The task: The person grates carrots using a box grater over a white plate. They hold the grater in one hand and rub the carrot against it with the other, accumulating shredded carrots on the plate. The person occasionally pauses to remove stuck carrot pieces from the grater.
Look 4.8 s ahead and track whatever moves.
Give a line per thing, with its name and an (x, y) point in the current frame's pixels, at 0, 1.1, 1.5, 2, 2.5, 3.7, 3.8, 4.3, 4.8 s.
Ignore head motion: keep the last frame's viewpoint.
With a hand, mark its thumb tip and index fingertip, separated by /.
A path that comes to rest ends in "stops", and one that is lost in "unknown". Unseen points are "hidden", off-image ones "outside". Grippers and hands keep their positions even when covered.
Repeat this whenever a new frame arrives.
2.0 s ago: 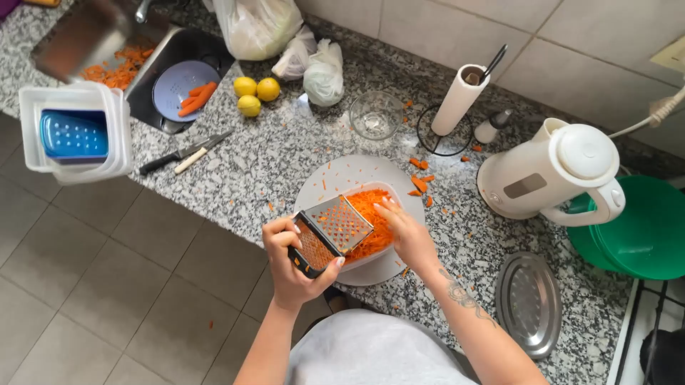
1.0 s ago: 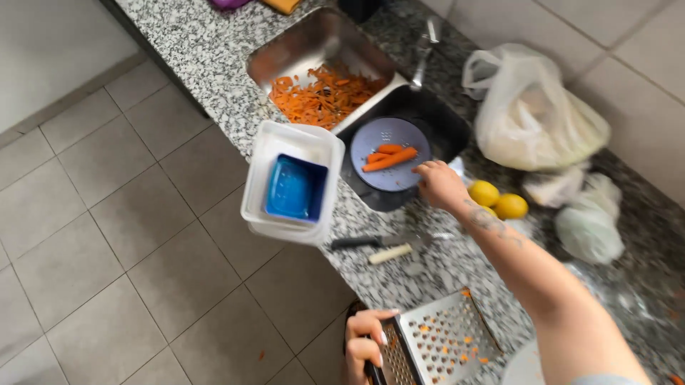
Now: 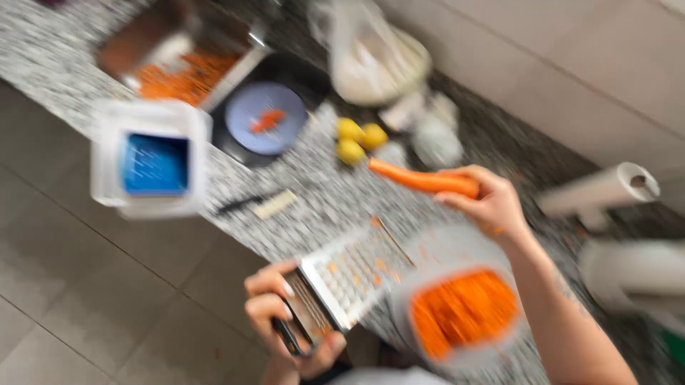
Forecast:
metal box grater with black handle: (340, 287) (507, 369) (501, 367) (494, 366) (488, 365) (507, 377) (508, 378) (511, 381) (506, 375)
long peeled carrot: (426, 181) (526, 338) (540, 360) (533, 352) (516, 337) (512, 343) (500, 324) (510, 346) (511, 333)
left hand: (330, 339)/(287, 312) outside outside outside/(473, 383) outside/(464, 382) outside outside outside outside
right hand: (437, 200)/(441, 177) (526, 353)/(527, 328) (529, 358)/(549, 351) (530, 344)/(549, 362) (509, 331)/(522, 344) (506, 340)/(521, 349) (497, 321)/(508, 328) (512, 343)/(520, 350) (508, 332)/(518, 341)

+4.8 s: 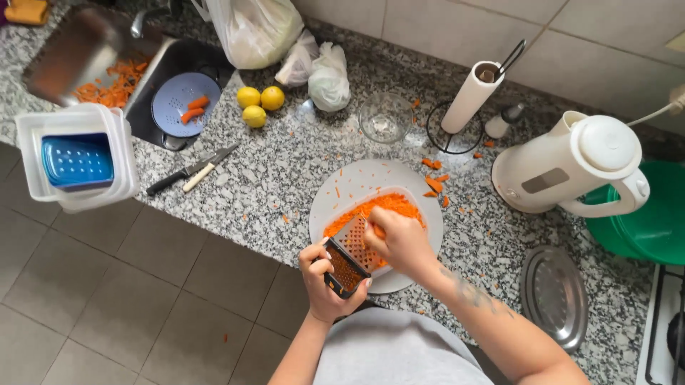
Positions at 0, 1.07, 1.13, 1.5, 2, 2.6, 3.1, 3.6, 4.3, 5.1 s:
long peeled carrot: (379, 230) (362, 233) (366, 223) (366, 215) (357, 227) (356, 229) (370, 225) (370, 221) (378, 226) (384, 232)
right hand: (372, 228)/(380, 234) (357, 229)/(367, 234) (357, 222)/(369, 229) (359, 212)/(372, 221) (350, 221)/(364, 228) (350, 229)/(357, 225) (363, 222)/(375, 228) (362, 216)/(375, 226) (370, 224)/(375, 230) (372, 233)/(379, 233)

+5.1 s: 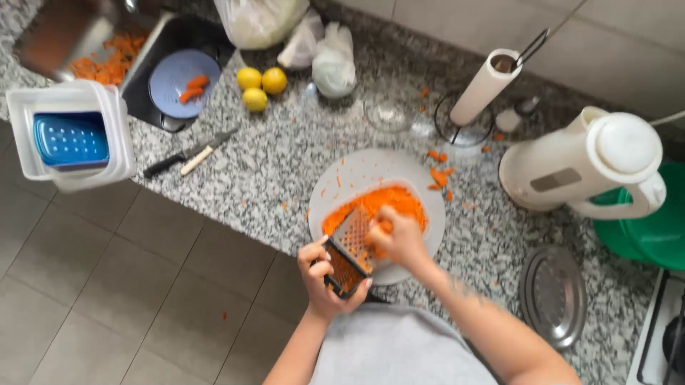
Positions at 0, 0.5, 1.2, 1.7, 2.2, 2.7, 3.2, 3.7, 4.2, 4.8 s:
long peeled carrot: (384, 227) (377, 240) (376, 222) (361, 231) (366, 212) (364, 213) (352, 227) (365, 217) (371, 213) (370, 220)
right hand: (372, 228)/(380, 228) (364, 237)/(370, 244) (369, 221)/(372, 220) (349, 226)/(359, 234) (359, 207)/(364, 217) (357, 208)/(359, 218) (346, 220)/(360, 228) (358, 217)/(362, 215) (368, 212)/(371, 212) (368, 219)/(368, 220)

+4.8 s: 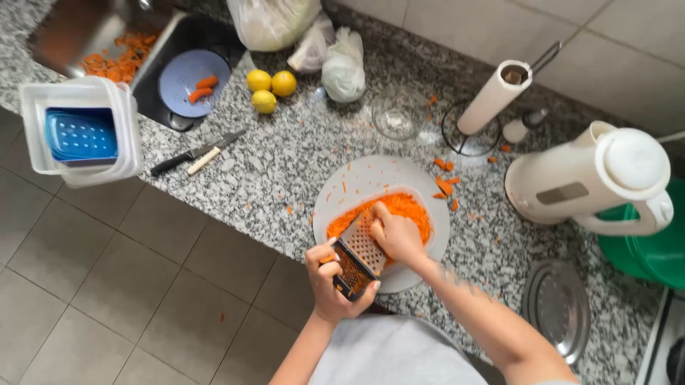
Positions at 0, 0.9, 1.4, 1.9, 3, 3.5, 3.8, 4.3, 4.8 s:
long peeled carrot: (378, 221) (364, 223) (371, 219) (378, 219) (371, 218) (377, 213) (376, 218) (378, 220) (365, 239)
right hand: (376, 220)/(375, 221) (366, 219)/(364, 220) (367, 223)/(368, 215) (373, 220)/(380, 214) (368, 216)/(377, 223) (369, 216)/(381, 217) (372, 218)/(382, 225) (374, 220)/(388, 225) (358, 237)/(371, 243)

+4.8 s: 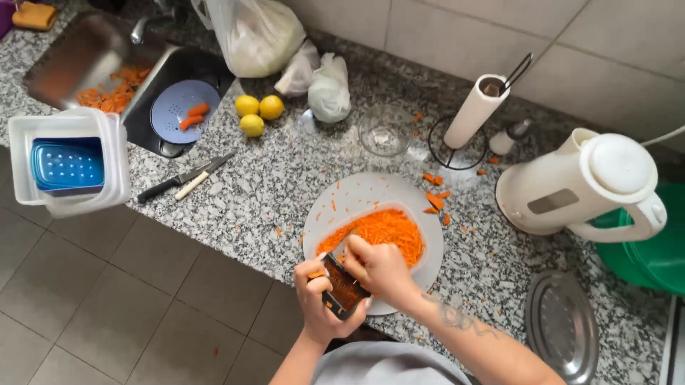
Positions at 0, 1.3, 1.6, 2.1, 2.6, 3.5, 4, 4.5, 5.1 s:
metal box grater with black handle: (346, 279) (347, 270) (349, 269) (367, 270) (352, 271) (357, 266) (354, 267) (351, 270) (351, 264)
long peeled carrot: (354, 257) (356, 239) (361, 239) (383, 240) (430, 224) (391, 236) (383, 230) (369, 247) (385, 258)
left hand: (365, 298)/(331, 286) (366, 292)/(332, 278) (371, 291)/(336, 278) (387, 298)/(347, 282) (366, 293)/(321, 289) (370, 294)/(324, 290) (369, 296)/(324, 292) (370, 293)/(328, 289) (365, 287)/(323, 285)
right hand: (346, 254)/(360, 260) (352, 238)/(363, 243) (357, 234)/(368, 245) (372, 242)/(378, 241) (435, 214)/(433, 212) (386, 242)/(387, 226) (379, 233)/(378, 229) (360, 249)/(370, 253) (382, 264)/(377, 253)

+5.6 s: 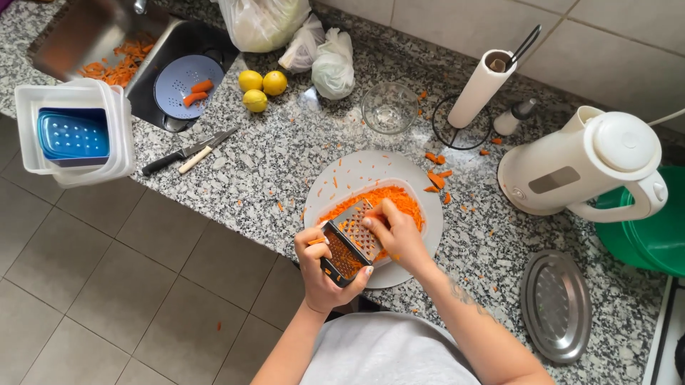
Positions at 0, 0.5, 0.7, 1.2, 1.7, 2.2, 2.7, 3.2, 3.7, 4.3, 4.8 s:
long peeled carrot: (374, 218) (369, 223) (369, 225) (379, 217) (378, 218) (364, 229) (376, 215) (371, 216) (376, 218) (380, 226) (370, 225)
right hand: (364, 224)/(368, 221) (362, 225)/(367, 230) (360, 225)/(367, 235) (369, 216)/(380, 226) (369, 219)/(377, 224) (356, 230)/(371, 239) (365, 217)/(380, 225) (363, 218)/(370, 224) (369, 218)/(385, 228) (375, 228)/(380, 228) (363, 226)/(373, 227)

